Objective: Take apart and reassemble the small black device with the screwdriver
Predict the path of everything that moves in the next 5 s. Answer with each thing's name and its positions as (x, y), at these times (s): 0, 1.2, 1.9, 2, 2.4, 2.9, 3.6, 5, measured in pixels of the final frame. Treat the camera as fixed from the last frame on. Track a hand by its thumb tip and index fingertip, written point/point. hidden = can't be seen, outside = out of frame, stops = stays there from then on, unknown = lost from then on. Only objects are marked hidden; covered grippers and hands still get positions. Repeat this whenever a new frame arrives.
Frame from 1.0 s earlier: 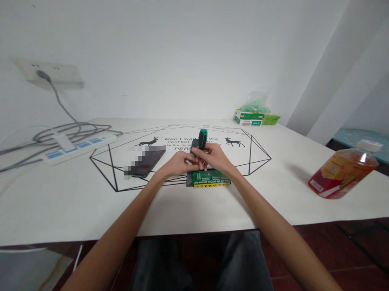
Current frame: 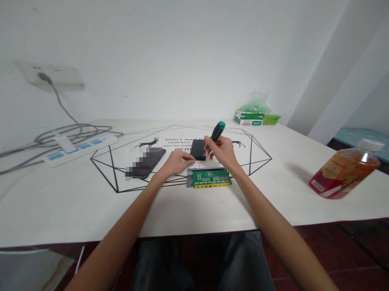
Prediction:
green and black screwdriver: (215, 136) (234, 157) hidden hidden hidden hidden hidden hidden
green circuit board with yellow ports: (211, 178) (213, 179) (205, 156) (206, 155) (208, 152) (208, 150) (206, 148) (209, 155)
left hand: (195, 162)/(196, 164) (203, 188)/(206, 172) (198, 164)/(198, 148) (198, 164)/(197, 147) (195, 161)/(195, 145) (195, 159)/(194, 142) (194, 158)/(192, 140) (198, 143)/(190, 161)
right hand: (204, 137)/(207, 146) (229, 151)/(240, 157) (214, 164)/(217, 147) (214, 163)/(218, 147) (214, 159)/(220, 144) (215, 158)/(222, 141) (214, 158)/(221, 141) (226, 141)/(228, 158)

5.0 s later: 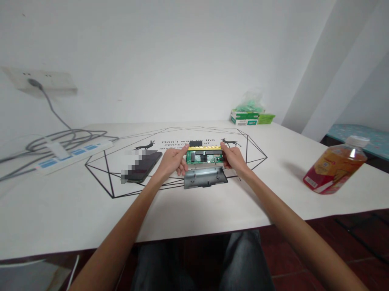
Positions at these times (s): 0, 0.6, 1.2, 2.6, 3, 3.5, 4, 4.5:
green circuit board with yellow ports: (204, 156) (205, 156) (202, 158) (205, 157) (208, 175) stops
left hand: (193, 145)/(186, 164) (195, 146)/(187, 163) (189, 148)/(189, 157) (194, 168)/(193, 152) (196, 190)/(195, 171) (196, 192)/(197, 173) (196, 192)/(199, 170) (193, 164)/(195, 164)
right hand: (220, 142)/(224, 159) (218, 142)/(221, 158) (213, 149)/(215, 159) (217, 165)/(218, 150) (223, 184)/(222, 168) (223, 188)/(223, 172) (221, 185)/(219, 169) (225, 159)/(232, 158)

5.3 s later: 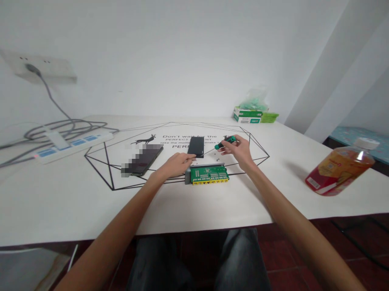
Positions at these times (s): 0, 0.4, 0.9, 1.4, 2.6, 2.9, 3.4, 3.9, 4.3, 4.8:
green and black screwdriver: (222, 144) (219, 147) (218, 147) (218, 147) (230, 140) (230, 141) (221, 136) (220, 136) (222, 137) (223, 138)
left hand: (192, 160)/(198, 158) (193, 161)/(197, 158) (194, 162)/(198, 161) (194, 161)/(197, 158) (210, 187)/(211, 167) (210, 187)/(212, 168) (210, 187)/(212, 169) (213, 186)/(213, 169) (214, 189)/(214, 168) (216, 190)/(216, 167)
right hand: (221, 141)/(227, 142) (216, 144)/(222, 145) (215, 145)/(221, 145) (215, 145)/(222, 145) (227, 138)/(233, 127) (228, 137)/(232, 126) (216, 134)/(217, 124) (216, 133)/(217, 123) (218, 134)/(219, 121) (217, 136)/(221, 122)

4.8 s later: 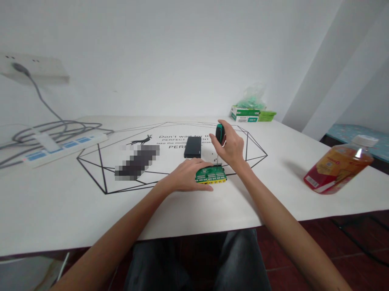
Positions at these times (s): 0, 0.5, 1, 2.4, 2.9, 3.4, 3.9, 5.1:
left hand: (213, 191)/(213, 168) (213, 191)/(213, 169) (213, 187)/(213, 170) (196, 151)/(198, 165) (192, 152)/(195, 157) (192, 147)/(201, 163) (192, 148)/(199, 159) (198, 157)/(203, 166)

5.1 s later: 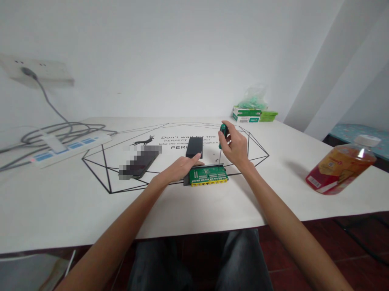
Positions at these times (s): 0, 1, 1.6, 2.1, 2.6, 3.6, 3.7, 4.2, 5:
green circuit board with yellow ports: (208, 175) (209, 175) (209, 175) (210, 175) (211, 183) (213, 182) (213, 181) (212, 179) (207, 174)
left hand: (200, 157)/(204, 166) (206, 190)/(209, 160) (205, 190)/(208, 160) (209, 185)/(211, 157) (208, 169)/(205, 149) (212, 200)/(217, 164) (214, 200)/(218, 164) (211, 192)/(214, 164) (207, 186)/(208, 160)

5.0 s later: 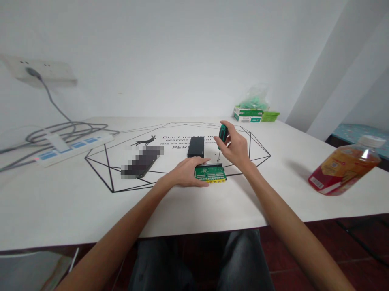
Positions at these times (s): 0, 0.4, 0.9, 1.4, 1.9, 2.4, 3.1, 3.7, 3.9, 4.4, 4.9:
green and black screwdriver: (222, 137) (221, 137) (221, 137) (221, 138) (225, 137) (218, 140) (213, 145) (216, 140) stops
left hand: (208, 186)/(210, 160) (208, 185)/(210, 160) (208, 186)/(210, 160) (208, 186)/(210, 161) (211, 180)/(209, 160) (190, 159)/(194, 158) (190, 159)/(193, 159) (192, 161)/(194, 161) stops
right hand: (218, 138)/(220, 123) (219, 138)/(220, 123) (218, 137)/(220, 124) (216, 138)/(220, 126) (220, 135)/(227, 127) (217, 135)/(226, 131) (211, 139)/(220, 136) (215, 135)/(225, 132) (215, 135)/(224, 132) (216, 134)/(225, 131) (218, 134)/(227, 130)

